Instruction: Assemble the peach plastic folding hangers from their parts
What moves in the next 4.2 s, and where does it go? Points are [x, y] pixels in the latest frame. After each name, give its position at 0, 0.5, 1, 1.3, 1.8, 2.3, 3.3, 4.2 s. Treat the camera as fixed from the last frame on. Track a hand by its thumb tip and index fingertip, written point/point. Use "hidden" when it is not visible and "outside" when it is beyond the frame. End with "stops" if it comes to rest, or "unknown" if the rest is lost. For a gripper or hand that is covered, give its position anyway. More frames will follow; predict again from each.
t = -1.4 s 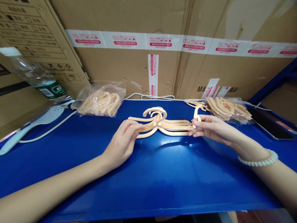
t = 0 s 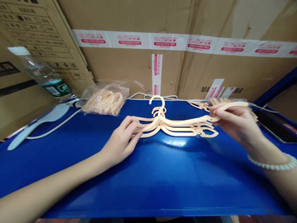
peach plastic folding hanger: [161, 116] [166, 138] [160, 135] [161, 129] [161, 128] [162, 129] [166, 132] [157, 128]
peach plastic folding hanger: [161, 128] [161, 128] [161, 128] [161, 128] [161, 128] [161, 128] [175, 96] [119, 144]
peach hanger arm extension: [220, 110] [210, 130] [203, 136] [202, 136] [202, 133] stops
peach hanger arm extension: [208, 135] hidden hidden hidden hidden hidden [215, 115] [176, 153]
left hand: [139, 131]/[145, 129] [140, 136]/[143, 137] [148, 146]/[144, 149] [142, 137]/[143, 139] [143, 138]/[147, 137] [145, 139]/[149, 140] [144, 141]/[151, 147] [165, 154]/[165, 150]
right hand: [215, 111]/[210, 110] [208, 131]/[211, 133] [204, 135]/[207, 137] [203, 133]/[209, 135] [200, 127]/[194, 125] [196, 131]/[193, 131] [207, 114]/[206, 116] [174, 152]/[172, 157]

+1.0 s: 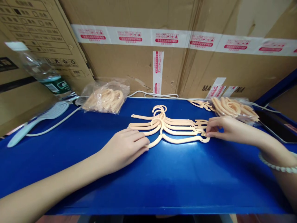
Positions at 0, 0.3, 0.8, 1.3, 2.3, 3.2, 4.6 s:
peach plastic folding hanger: [161, 134] [162, 128] [163, 127] [163, 128] [168, 131] [159, 127] [159, 127]
peach plastic folding hanger: [161, 126] [161, 126] [161, 126] [161, 126] [178, 94] [121, 142] [125, 141]
peach hanger arm extension: hidden hidden hidden hidden [217, 115] [177, 152] [186, 142]
left hand: [149, 145]/[146, 147] [144, 135]/[144, 138] [144, 136]/[148, 136] [146, 138]/[150, 139] [146, 140]/[153, 145] [167, 154]/[167, 149] [162, 153]/[164, 151]
right hand: [206, 134]/[209, 137] [204, 133]/[210, 134] [202, 127]/[196, 125] [198, 130]/[194, 130] [209, 113]/[208, 115] [176, 151]/[173, 156] [182, 146]/[177, 140]

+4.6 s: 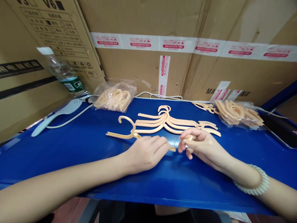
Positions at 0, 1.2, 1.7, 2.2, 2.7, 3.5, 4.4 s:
peach plastic folding hanger: [133, 134] [133, 141] [132, 138] [163, 136] [165, 144] [161, 133] [169, 124]
peach hanger arm extension: [188, 139] [185, 135] [188, 143] [209, 140] [209, 132] [207, 140] [209, 133]
left hand: [166, 148]/[167, 147] [168, 155]/[168, 153] [165, 151]/[170, 148] [155, 137]/[163, 133] [154, 135]/[163, 123] [146, 121]/[139, 111] [148, 129]/[152, 128]
right hand: [184, 142]/[179, 138] [174, 144]/[181, 147] [181, 142]/[181, 148] [211, 140]/[210, 139] [210, 130]/[210, 132] [210, 139]/[213, 142] [213, 131]/[219, 133]

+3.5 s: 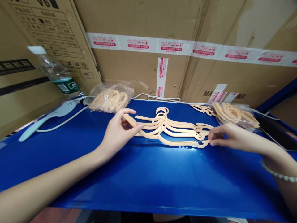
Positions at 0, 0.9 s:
peach plastic folding hanger: [159, 136] [167, 127]
peach hanger arm extension: [205, 143] [207, 136]
left hand: [144, 124]/[136, 114] [145, 132]/[150, 131]
right hand: [208, 142]/[211, 145] [211, 134]/[217, 136]

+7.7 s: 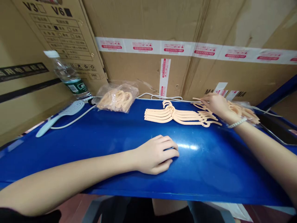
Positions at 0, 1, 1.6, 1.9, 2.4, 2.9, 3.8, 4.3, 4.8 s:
peach plastic folding hanger: [173, 119] [173, 119] [173, 118] [182, 116] [189, 121] [189, 122] [184, 127] [191, 111] [175, 126]
peach hanger arm extension: [210, 123] [210, 123] [211, 121] [223, 129] [222, 128] [222, 131] [221, 135] [229, 137] [218, 132]
peach hanger arm extension: hidden [142, 101] [143, 105] [132, 110] [138, 115] [141, 117] [134, 118] [142, 114] [135, 134]
left hand: [171, 160]/[179, 158] [154, 111]/[152, 112] [158, 115]/[155, 115] [151, 114]/[146, 115] [153, 120]/[148, 121] [152, 122]/[148, 125] [151, 124]/[142, 125] [153, 127]/[154, 127] [163, 167]/[169, 145]

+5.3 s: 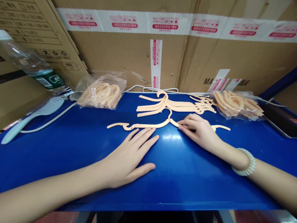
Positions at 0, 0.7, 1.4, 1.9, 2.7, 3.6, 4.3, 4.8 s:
peach hanger arm extension: [219, 127] [215, 126] [211, 123] [212, 123] [213, 122] stops
left hand: [153, 163]/[159, 138] [149, 155]/[154, 131] [148, 151]/[152, 127] [146, 155]/[162, 148] [146, 155]/[161, 147] [146, 153]/[157, 149] stops
right hand: [180, 127]/[177, 126] [207, 131]/[206, 128] [201, 125]/[206, 125] [210, 121]/[208, 122] [211, 123]/[212, 123] [223, 104]/[219, 93] [214, 105]/[209, 103] [214, 101]/[212, 103]

